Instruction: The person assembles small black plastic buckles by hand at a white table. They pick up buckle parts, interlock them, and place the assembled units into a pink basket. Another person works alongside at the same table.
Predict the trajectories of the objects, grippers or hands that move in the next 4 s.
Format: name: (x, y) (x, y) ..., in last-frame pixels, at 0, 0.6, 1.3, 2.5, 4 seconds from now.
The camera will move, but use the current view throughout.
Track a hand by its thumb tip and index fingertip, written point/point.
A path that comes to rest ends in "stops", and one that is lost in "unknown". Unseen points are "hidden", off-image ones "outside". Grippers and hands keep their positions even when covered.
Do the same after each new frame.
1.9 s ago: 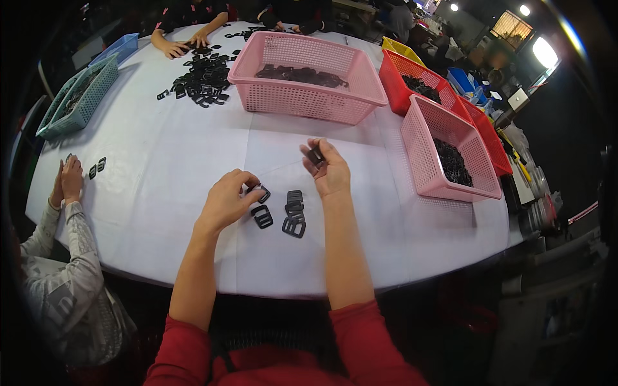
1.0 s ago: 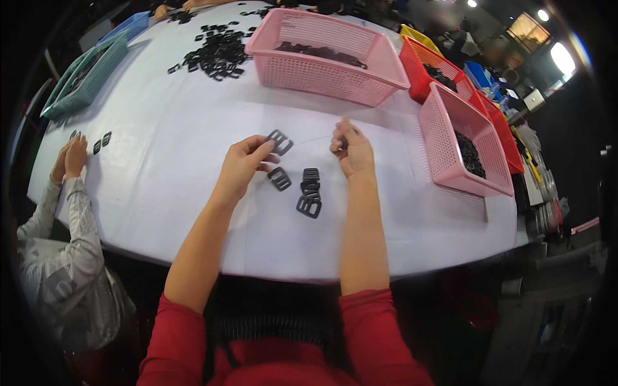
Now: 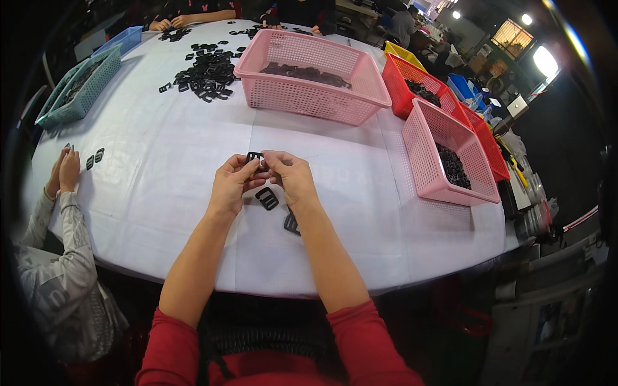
black plastic buckle: (267, 199) (267, 199) (267, 199) (267, 199) (249, 163)
left hand: (255, 158)/(254, 161) (258, 160)/(256, 164) (253, 150)/(267, 163) (243, 150)/(257, 162) (265, 162)/(261, 147)
right hand: (267, 153)/(264, 156) (268, 153)/(267, 159) (270, 153)/(272, 155) (253, 149)/(252, 158) (267, 157)/(269, 159)

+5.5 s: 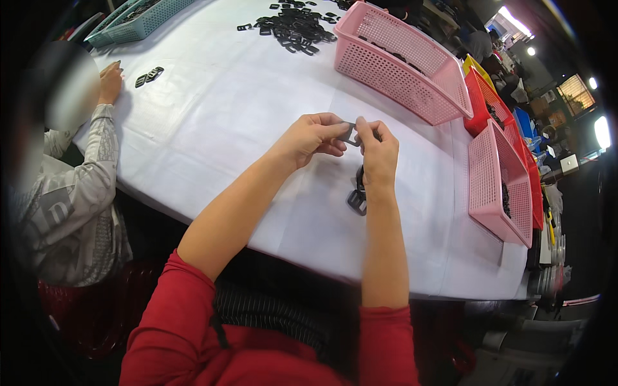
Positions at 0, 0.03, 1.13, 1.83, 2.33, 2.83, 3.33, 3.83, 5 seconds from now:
black plastic buckle: (350, 134) (351, 134) (355, 133) (348, 128) (342, 119) (350, 131) hidden hidden hidden
black plastic buckle: (361, 185) (361, 185) (361, 185) (361, 185) (361, 185) (361, 185) (361, 185) (370, 142) (363, 143)
left hand: (347, 124)/(349, 129) (348, 125)/(350, 130) (349, 119)/(347, 123) (345, 116)/(344, 120) (340, 106)/(339, 108) (347, 116)/(353, 116) (369, 162)/(369, 147) (372, 139)/(367, 139) (366, 131)/(365, 139)
right hand: (363, 116)/(356, 133) (364, 115)/(357, 132) (359, 113)/(353, 120) (354, 114)/(351, 124) (353, 113)/(344, 117) (360, 111)/(350, 121) (451, 28)/(459, 32) (385, 151)/(398, 136) (471, 243)/(471, 208)

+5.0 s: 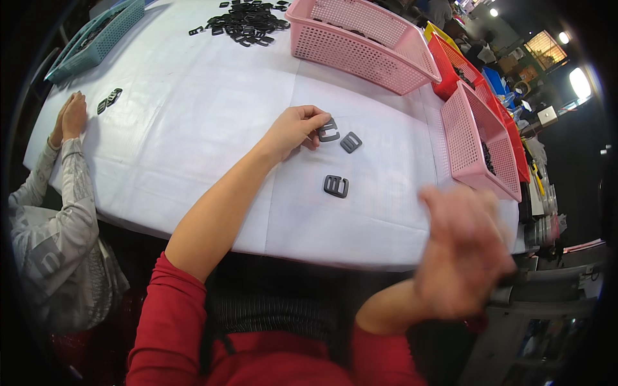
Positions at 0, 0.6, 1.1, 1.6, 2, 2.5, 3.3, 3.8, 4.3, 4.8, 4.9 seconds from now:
black plastic buckle: (327, 129) (328, 126) (327, 127) (327, 129) (329, 135) (321, 138) (330, 135) (317, 130) (320, 136) stops
left hand: (328, 116)/(328, 124) (326, 113)/(328, 120) (329, 115)/(332, 122) (329, 113)/(329, 123) (328, 118)/(327, 128) (317, 122)/(317, 132) (327, 137)/(328, 136) (310, 124)/(311, 135) (312, 130)/(313, 139) stops

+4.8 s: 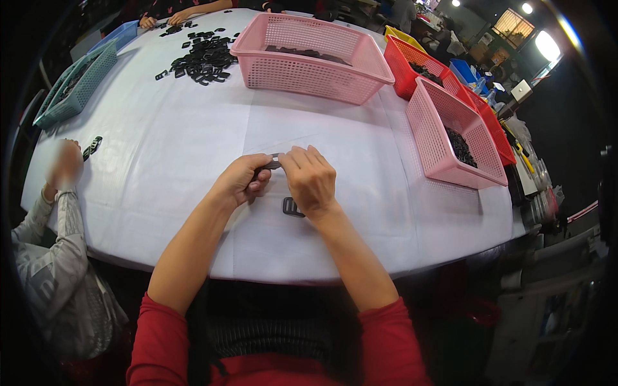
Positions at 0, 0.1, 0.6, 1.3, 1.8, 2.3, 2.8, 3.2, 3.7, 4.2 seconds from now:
black plastic buckle: (295, 164) (295, 164) (295, 164) (295, 164) (314, 159) (309, 152) (307, 146) (308, 149) (314, 158) (306, 149)
black plastic buckle: (271, 162) (274, 161) (272, 161) (331, 147) (342, 151) hidden hidden hidden hidden hidden
left hand: (270, 156)/(268, 164) (269, 155)/(268, 165) (269, 155)/(268, 163) (288, 153)/(291, 152) (315, 165)/(308, 157) (308, 153)/(306, 157) (306, 143)/(304, 146) (306, 143)/(304, 148) (311, 151)/(309, 155) (301, 139)/(300, 145)
right hand: (289, 164)/(284, 152) (290, 163)/(285, 152) (289, 164)/(286, 153) (332, 135)/(332, 140) (346, 134)/(337, 139) (315, 145)/(311, 149) (315, 136)/(310, 140) (317, 142)/(316, 146) (317, 138)/(317, 154) (312, 143)/(310, 150)

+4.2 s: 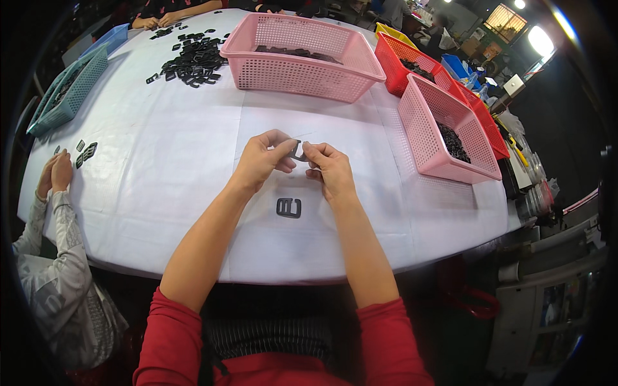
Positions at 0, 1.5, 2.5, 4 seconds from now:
black plastic buckle: (298, 151) (275, 160) hidden (294, 143)
left hand: (294, 140)/(293, 146) (273, 137)/(278, 152) (276, 136)/(275, 153) (289, 139)/(294, 150)
right hand: (305, 144)/(302, 150) (286, 159)/(279, 148) (289, 157)/(287, 152) (300, 143)/(298, 139)

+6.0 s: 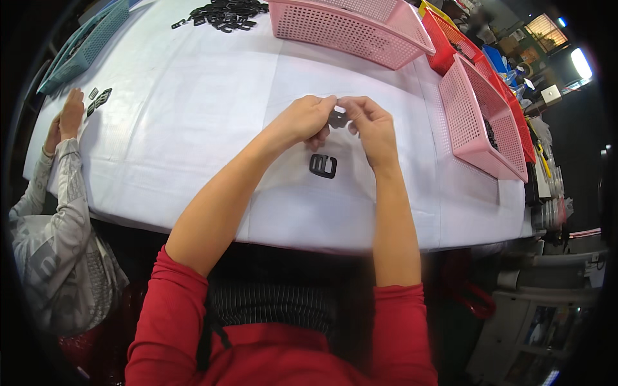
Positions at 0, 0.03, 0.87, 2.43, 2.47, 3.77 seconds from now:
black plastic buckle: (323, 166) (323, 166) (309, 88) (284, 84) (285, 85) (282, 77)
left hand: (333, 94)/(330, 122) (337, 94)/(332, 123) (317, 95)/(315, 92) (279, 69)/(283, 87) (279, 69)/(282, 86) (270, 63)/(275, 78)
right hand: (338, 108)/(337, 105) (344, 103)/(342, 103) outside (294, 112)/(292, 87) (293, 112)/(292, 86) (284, 112)/(291, 80)

